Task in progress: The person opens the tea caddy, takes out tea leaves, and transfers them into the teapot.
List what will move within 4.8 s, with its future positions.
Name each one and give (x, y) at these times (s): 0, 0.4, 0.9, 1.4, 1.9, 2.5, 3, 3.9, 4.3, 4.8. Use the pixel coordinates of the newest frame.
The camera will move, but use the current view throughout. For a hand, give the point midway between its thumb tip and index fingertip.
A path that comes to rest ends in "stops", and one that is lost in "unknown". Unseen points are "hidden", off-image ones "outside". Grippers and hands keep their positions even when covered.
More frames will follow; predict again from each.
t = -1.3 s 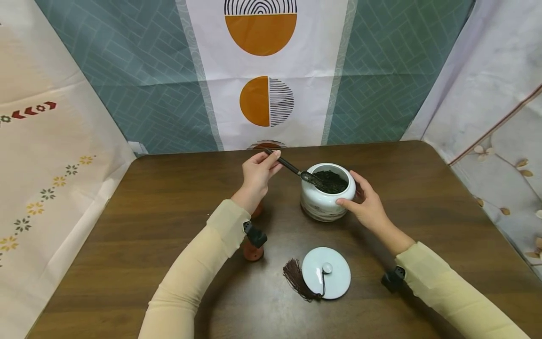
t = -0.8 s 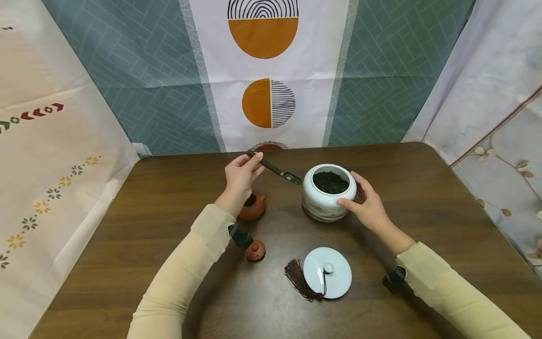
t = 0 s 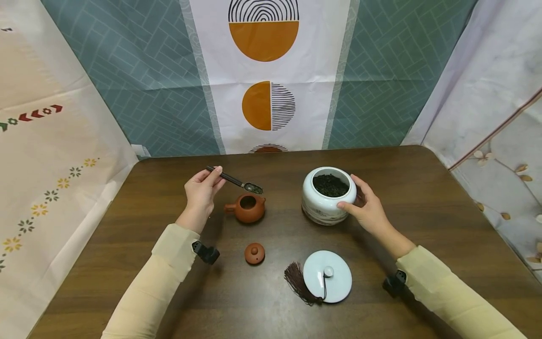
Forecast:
dark tea scoop: (235, 181) (225, 186) (222, 186) (229, 186) (228, 184) (228, 180) (243, 166) (291, 160) (307, 163) (321, 166)
left hand: (217, 169) (209, 173) (208, 171) (220, 171) (216, 168) (210, 167) (224, 151) (278, 144) (299, 148) (326, 162)

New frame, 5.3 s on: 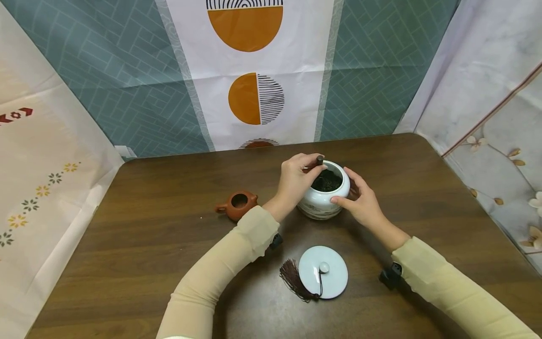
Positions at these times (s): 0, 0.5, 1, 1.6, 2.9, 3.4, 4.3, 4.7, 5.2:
dark tea scoop: (319, 164) (309, 161) (304, 166) (303, 169) (296, 164) (276, 164) (228, 177) (218, 183) (214, 184)
left hand: (323, 162) (311, 159) (304, 160) (299, 156) (279, 150) (257, 151) (210, 166) (200, 171) (198, 171)

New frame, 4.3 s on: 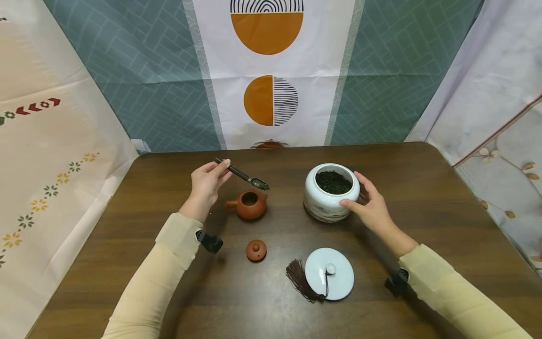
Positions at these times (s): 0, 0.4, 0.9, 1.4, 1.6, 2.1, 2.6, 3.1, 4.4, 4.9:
dark tea scoop: (241, 175) (231, 180) (227, 181) (229, 181) (230, 181) (223, 182) (205, 183) (189, 191) (195, 215) (201, 218)
left hand: (225, 163) (214, 168) (212, 167) (218, 167) (219, 167) (208, 169) (187, 174) (171, 186) (182, 216) (188, 228)

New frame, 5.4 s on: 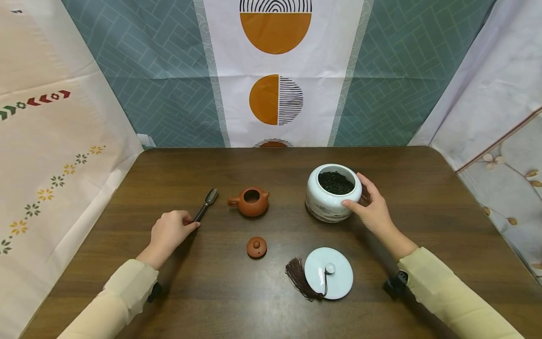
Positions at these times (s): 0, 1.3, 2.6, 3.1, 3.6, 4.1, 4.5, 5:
small brown clay teapot lid: (257, 247) (257, 247) (257, 247) (257, 247) (257, 247) (257, 247) (257, 246) (248, 239)
left hand: (193, 226) (183, 211) (246, 231) (254, 240) (256, 247) (257, 250) (257, 250) (249, 240)
right hand: (348, 187) (343, 171) (268, 169) (257, 174) (255, 185) (253, 191) (254, 195) (256, 196)

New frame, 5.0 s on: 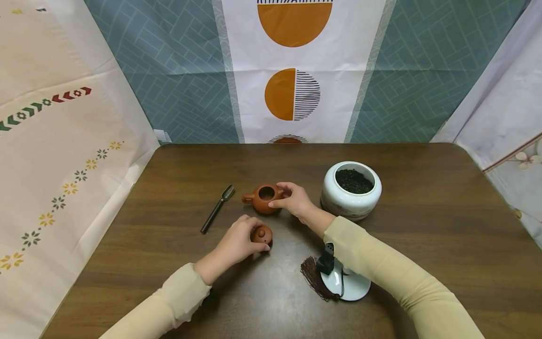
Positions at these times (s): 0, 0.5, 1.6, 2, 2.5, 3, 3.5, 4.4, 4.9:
small brown clay teapot lid: (263, 236) (254, 217) (256, 191) (263, 190) (266, 192) stops
left hand: (264, 238) (256, 219) (257, 191) (263, 190) (267, 191) (267, 191) (267, 192) (266, 185) (284, 177)
right hand: (271, 193) (271, 194) (272, 194) (273, 194) (272, 194) (272, 195) (273, 194) (274, 194) (298, 203)

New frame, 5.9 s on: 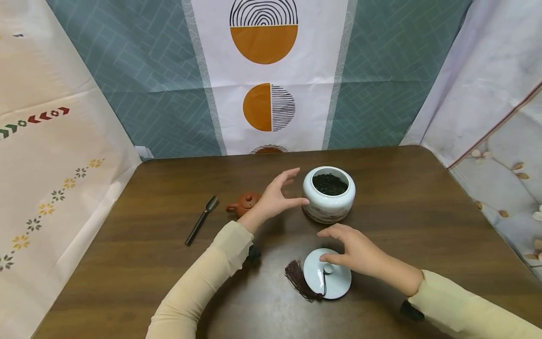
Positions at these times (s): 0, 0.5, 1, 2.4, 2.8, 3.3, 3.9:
white ceramic caddy lid with tassel: (327, 274) (327, 274) (326, 273) (328, 271) (329, 265) (330, 247) (337, 220)
left hand: (302, 184) (310, 188) stops
right hand: (318, 247) (323, 262) (326, 267) (324, 270) (324, 263) (326, 245) (335, 216)

